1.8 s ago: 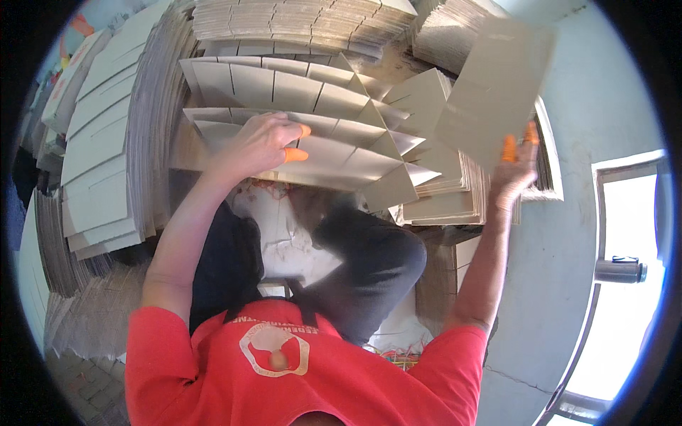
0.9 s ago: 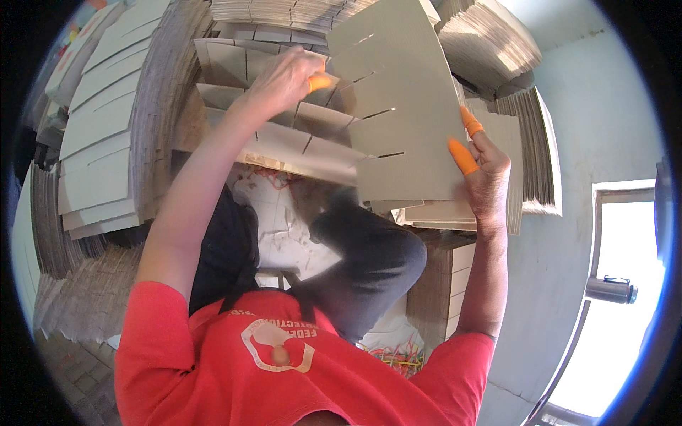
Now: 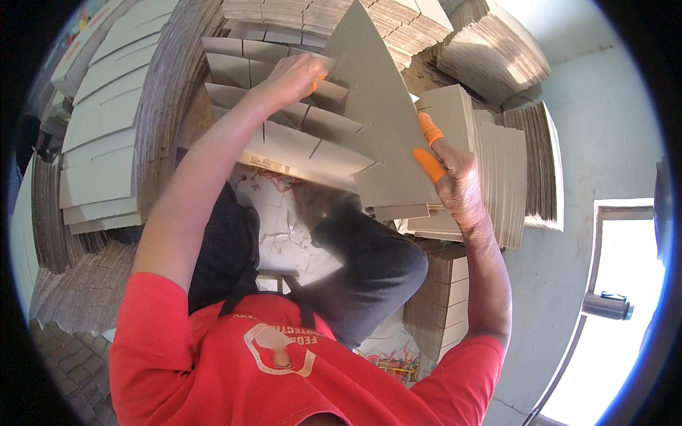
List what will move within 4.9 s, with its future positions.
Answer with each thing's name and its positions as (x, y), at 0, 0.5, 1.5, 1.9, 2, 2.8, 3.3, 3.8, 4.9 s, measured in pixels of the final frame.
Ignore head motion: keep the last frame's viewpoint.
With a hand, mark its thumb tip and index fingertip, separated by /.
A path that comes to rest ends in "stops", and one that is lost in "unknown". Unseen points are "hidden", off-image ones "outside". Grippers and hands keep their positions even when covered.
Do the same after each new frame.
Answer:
cardboard divider grid: (296, 112) (303, 106) (298, 113) (324, 115) (331, 116) (311, 114) (284, 109) (275, 106) (327, 113)
short slotted cardboard sheet: (378, 117) (380, 111) (380, 122) (369, 136) stops
short slotted cardboard sheet: hidden hidden (450, 128) (450, 128) (450, 128) (482, 101) (364, 91) (349, 94) (312, 119)
left hand: (313, 83)/(313, 78) (311, 48)/(317, 38) (327, 155)/(326, 146) (329, 154)/(333, 130) (315, 152)/(321, 123) (289, 139)/(295, 119) (294, 139)/(296, 131) (290, 138)/(294, 133) (291, 137)/(295, 125)
right hand: (419, 155)/(420, 126) (417, 143)/(412, 114) (402, 146)/(394, 115) (451, 148)/(462, 136) (457, 164)/(473, 153) (514, 147)/(543, 118) (418, 118)/(436, 68) (405, 120)/(412, 75) (329, 155)/(332, 132)

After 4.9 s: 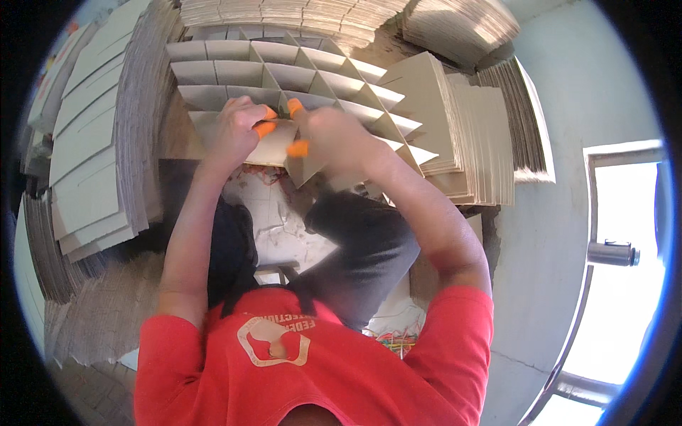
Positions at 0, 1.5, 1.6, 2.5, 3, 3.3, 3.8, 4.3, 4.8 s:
cardboard divider grid: (296, 98) (233, 109) (233, 108) (226, 106) (269, 99) (275, 103) (285, 105) (327, 46) (56, 86)
short slotted cardboard sheet: (421, 106) (257, 54) (249, 51) (212, 81) (223, 104) (234, 117) hidden hidden hidden
left hand: (265, 127)/(267, 115) (225, 122)/(224, 112) (225, 122)/(225, 113) (231, 121)/(228, 113) (232, 118)/(229, 109) (231, 113)/(228, 103) (238, 111)/(254, 62) (297, 30)/(303, 29) (129, 7)/outside
right hand: (304, 138)/(304, 115) (344, 52)/outside (324, 50)/(331, 1) (271, 82)/(261, 44) (255, 103)/(250, 94) (247, 104)/(246, 100) (343, 88)/(368, 73) (463, 206)/(483, 163) (452, 266)/(473, 226)

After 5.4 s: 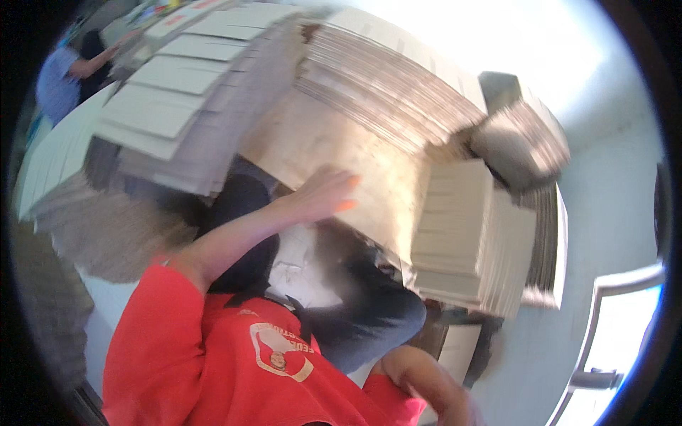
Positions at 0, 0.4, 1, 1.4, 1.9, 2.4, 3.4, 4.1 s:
short slotted cardboard sheet: (453, 218) (453, 218) (524, 173) (526, 155) (505, 154) (513, 159) (494, 146) (497, 152)
long slotted cardboard sheet: (410, 51) (410, 51) (410, 51) (410, 46) (419, 57) (406, 76) (395, 148) (399, 153)
left hand: (347, 202)/(353, 177) (313, 223)/(319, 203) (330, 173)/(333, 159) (440, 79)/(439, 63) (434, 66)/(443, 65) (418, 103)/(423, 102) (425, 67)/(432, 55) (432, 83)/(437, 79)
right hand: (477, 323)/(497, 301) (472, 221)/(498, 216) (523, 228)/(528, 228) (509, 207)/(504, 207) (483, 192)/(483, 191) (488, 193)/(487, 190) (454, 184)/(455, 174) (449, 184)/(452, 177)

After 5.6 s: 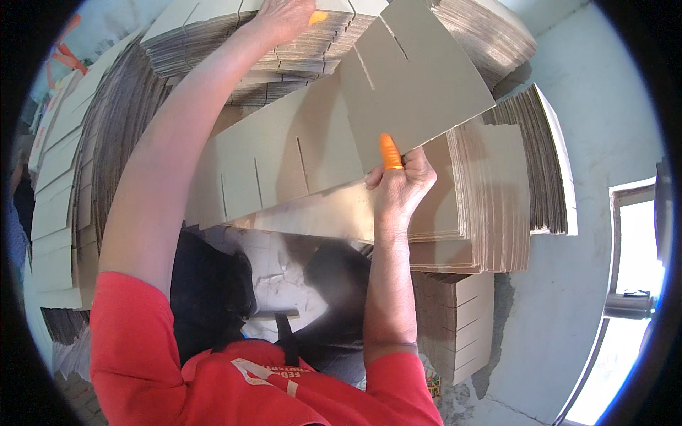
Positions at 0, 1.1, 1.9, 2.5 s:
short slotted cardboard sheet: (410, 85) (422, 84) (401, 95) (402, 98)
long slotted cardboard sheet: (261, 7) (246, 38) (285, 161) (288, 153)
left hand: (319, 5)/outside (307, 59)/(318, 48) (360, 98)/(349, 51) (318, 23)/(322, 17)
right hand: (392, 167)/(385, 154) (397, 166)/(387, 148) (400, 168)/(396, 145) (395, 162)/(394, 148)

